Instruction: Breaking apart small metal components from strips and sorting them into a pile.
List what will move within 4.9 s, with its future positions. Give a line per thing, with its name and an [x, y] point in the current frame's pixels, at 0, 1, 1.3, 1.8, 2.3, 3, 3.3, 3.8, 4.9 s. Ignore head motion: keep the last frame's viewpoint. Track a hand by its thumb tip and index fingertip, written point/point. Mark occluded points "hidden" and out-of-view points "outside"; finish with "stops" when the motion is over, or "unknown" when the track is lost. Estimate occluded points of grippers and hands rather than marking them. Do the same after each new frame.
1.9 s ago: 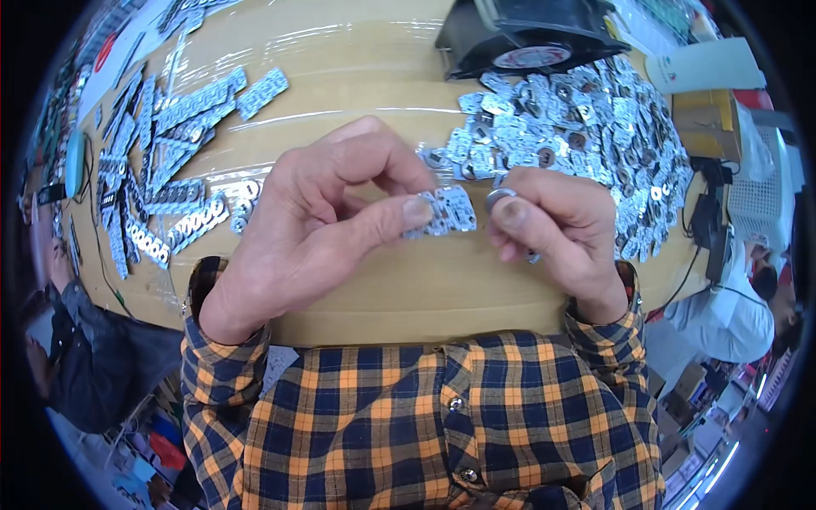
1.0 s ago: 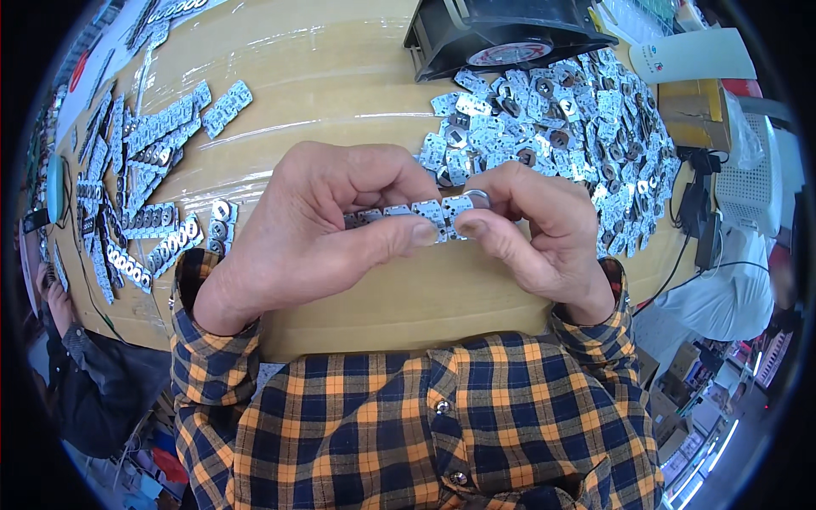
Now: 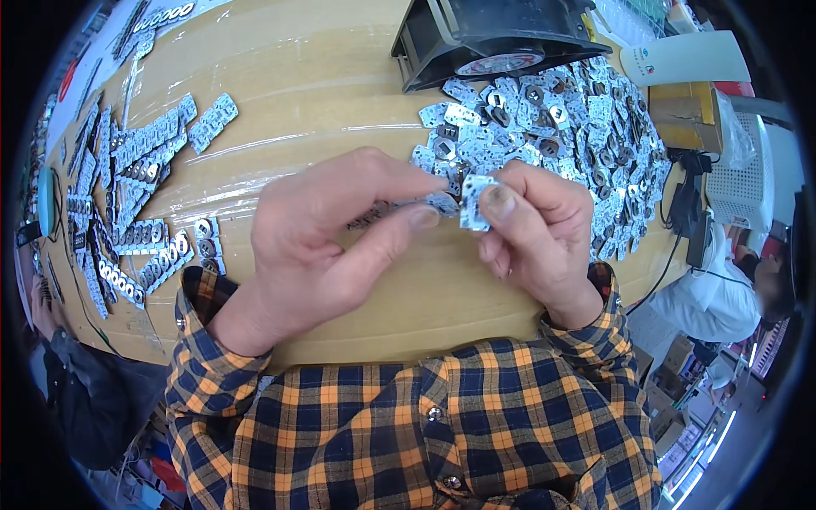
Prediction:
long strip of small metal boards: [402, 210] [434, 189] [443, 202] [396, 200] [407, 221] [408, 236] [392, 221] [411, 207] [403, 223]
left hand: [416, 215]/[428, 182] [408, 199]/[421, 176] [412, 215]/[428, 194] [409, 200]/[419, 181] [426, 230]/[427, 216] [436, 243]/[429, 207] [422, 225]/[426, 192] [409, 212]/[428, 190] [428, 221]/[434, 205]
right hand: [489, 189]/[490, 229] [483, 186]/[479, 221] [485, 181]/[475, 216] [503, 175]/[494, 214] [509, 193]/[499, 220] [462, 220]/[473, 251] [487, 183]/[478, 229] [481, 189]/[477, 230] [451, 224]/[462, 229]

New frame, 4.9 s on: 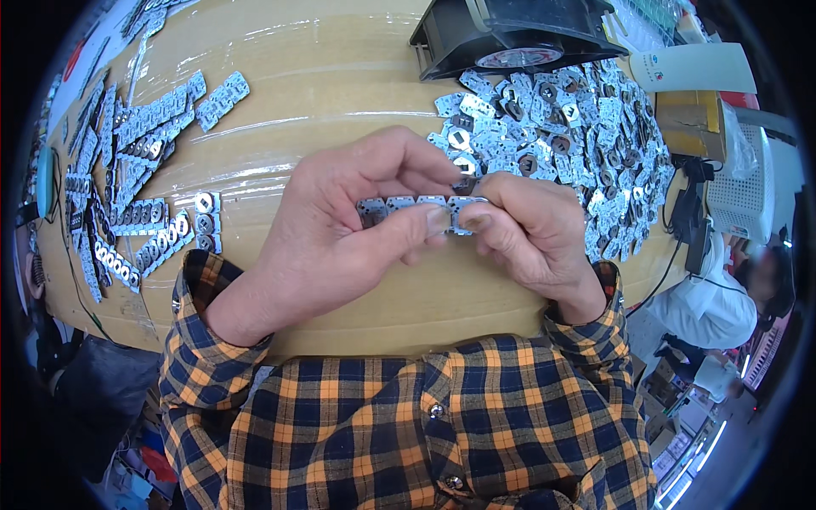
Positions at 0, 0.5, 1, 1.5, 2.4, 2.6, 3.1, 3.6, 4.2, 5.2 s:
long strip of small metal boards: [418, 210] [424, 192] [457, 186] [417, 175] [454, 215] [440, 203] [448, 195] [446, 210] [455, 225] [450, 198]
left hand: [445, 209]/[451, 194] [444, 201]/[454, 171] [424, 189]/[451, 167] [436, 196]/[450, 159] [451, 215]/[450, 206] [451, 202]/[449, 199] [425, 201]/[448, 168] [437, 216]/[457, 194] [453, 234]/[458, 212] [438, 210]/[450, 186]
right hand: [467, 214]/[475, 220] [501, 166]/[505, 211] [489, 173]/[486, 218] [494, 171]/[518, 203] [492, 200]/[494, 231] [512, 169]/[503, 227] [495, 176]/[502, 225] [508, 165]/[499, 208] [487, 205]/[486, 229] [495, 184]/[484, 218]

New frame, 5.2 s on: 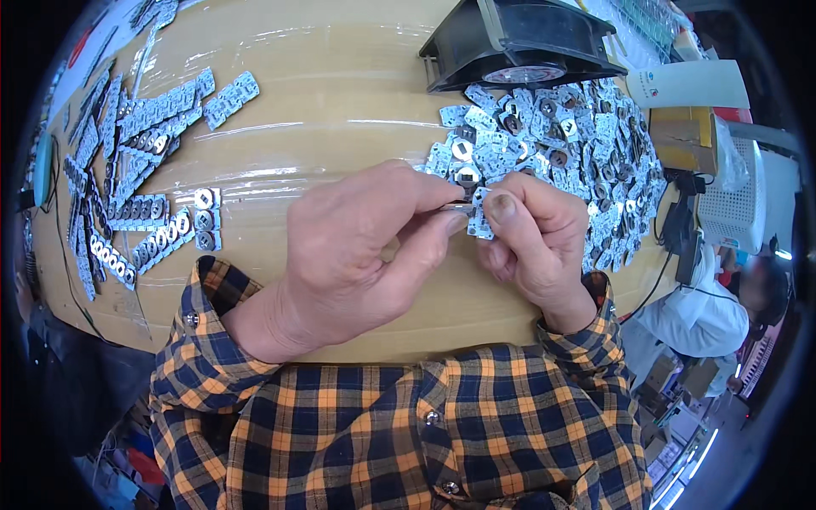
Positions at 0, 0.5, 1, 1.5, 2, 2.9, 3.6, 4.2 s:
long strip of small metal boards: [453, 207] [455, 193] [464, 195] [455, 201] [472, 218] hidden hidden hidden
short strip of three metal boards: [208, 219] [208, 219] [208, 219] [208, 219] [208, 219] [208, 219] [211, 214] [409, 287]
left hand: [441, 217]/[454, 195] [444, 210]/[447, 176] [442, 199]/[452, 179] [445, 203]/[458, 190] [454, 207]/[459, 210] [460, 198]/[464, 171] [226, 224]/[210, 211] [363, 274]/[386, 261]
right hand: [495, 194]/[484, 226] [512, 188]/[489, 221] [499, 176]/[496, 220] [513, 176]/[513, 208] [490, 181]/[474, 230] [584, 154]/[568, 178] [493, 183]/[466, 222] [457, 251]/[458, 287]

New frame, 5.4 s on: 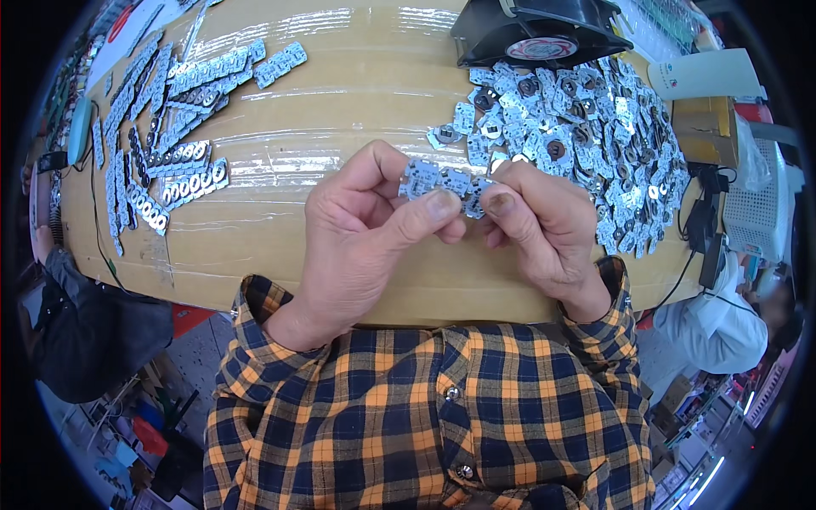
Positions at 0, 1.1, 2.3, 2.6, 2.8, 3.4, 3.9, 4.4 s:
short strip of three metal boards: [446, 189] [463, 173] [460, 190] [463, 189] [445, 185] [456, 175] [465, 179] [471, 188]
left hand: [447, 196]/[438, 183] [446, 182]/[454, 156] [451, 178]/[456, 166] [442, 174]/[455, 172] [439, 169]/[454, 166] [443, 184]/[453, 156] [455, 188]/[465, 161] [459, 187]/[465, 170]
right hand: [487, 190]/[483, 207] [502, 157]/[490, 198] [477, 186]/[479, 201] [496, 164]/[492, 219] [502, 153]/[501, 213] [495, 171]/[487, 207] [515, 150]/[514, 181] [502, 164]/[492, 206]

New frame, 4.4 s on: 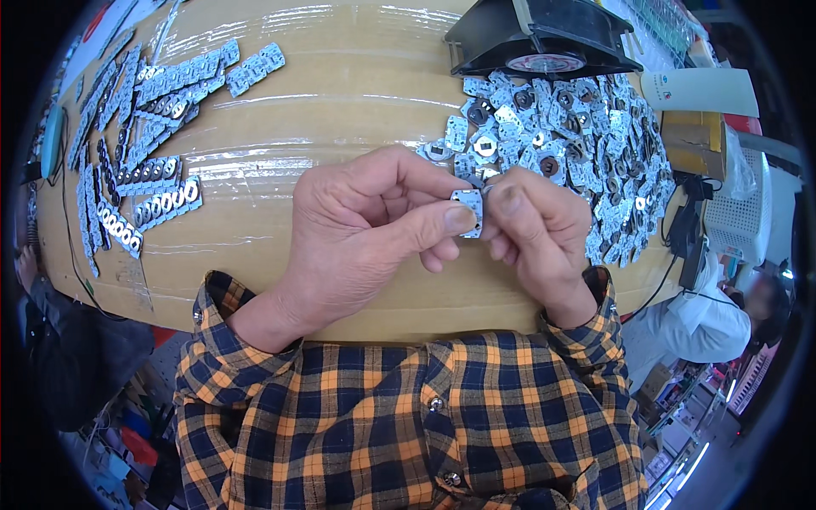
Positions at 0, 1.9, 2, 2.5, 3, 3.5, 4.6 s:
long strip of small metal boards: [168, 204] [244, 217] [285, 224] [282, 229] [368, 239] [452, 217] [461, 247]
left hand: [455, 212]/[460, 192] [216, 223]/[226, 193] [254, 222]/[254, 207] [248, 222]/[215, 255] [367, 225]/[347, 179] [445, 251]/[455, 204] [422, 258]/[457, 225]
right hand: [500, 189]/[486, 228] [492, 181]/[461, 202] [496, 178]/[459, 189] [498, 194]/[469, 202] [495, 197]/[467, 211] [489, 205]/[458, 236] [498, 224]/[492, 255]

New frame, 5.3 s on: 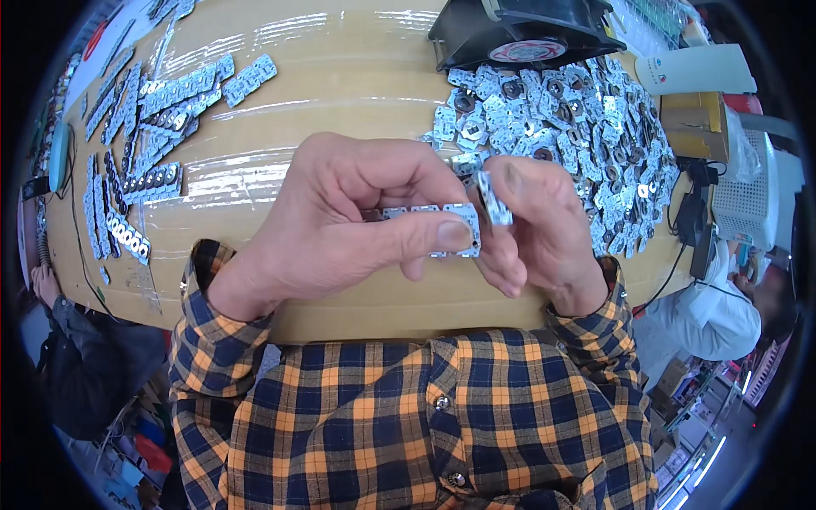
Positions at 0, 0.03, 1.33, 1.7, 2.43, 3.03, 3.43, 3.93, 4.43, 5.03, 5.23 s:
long strip of small metal boards: [427, 223] [429, 215] [421, 180] [423, 197] [409, 189] [455, 182] [463, 193] [417, 176] [427, 194] [422, 193] [422, 204]
left hand: [459, 237]/[458, 222] [457, 230]/[457, 215] [435, 187]/[448, 157] [435, 203]/[450, 178] [449, 196]/[445, 192] [422, 188]/[447, 162] [431, 198]/[456, 175] [437, 181]/[449, 156] [446, 196]/[460, 178] [445, 197]/[450, 175] [454, 203]/[459, 180]
right hand: [494, 195]/[480, 236] [500, 181]/[486, 226] [516, 154]/[517, 184] [497, 182]/[485, 214] [511, 154]/[499, 200] [496, 163]/[488, 203] [503, 156]/[497, 196] [517, 143]/[530, 170] [489, 185]/[488, 212] [472, 204]/[484, 206] [488, 190]/[489, 227]

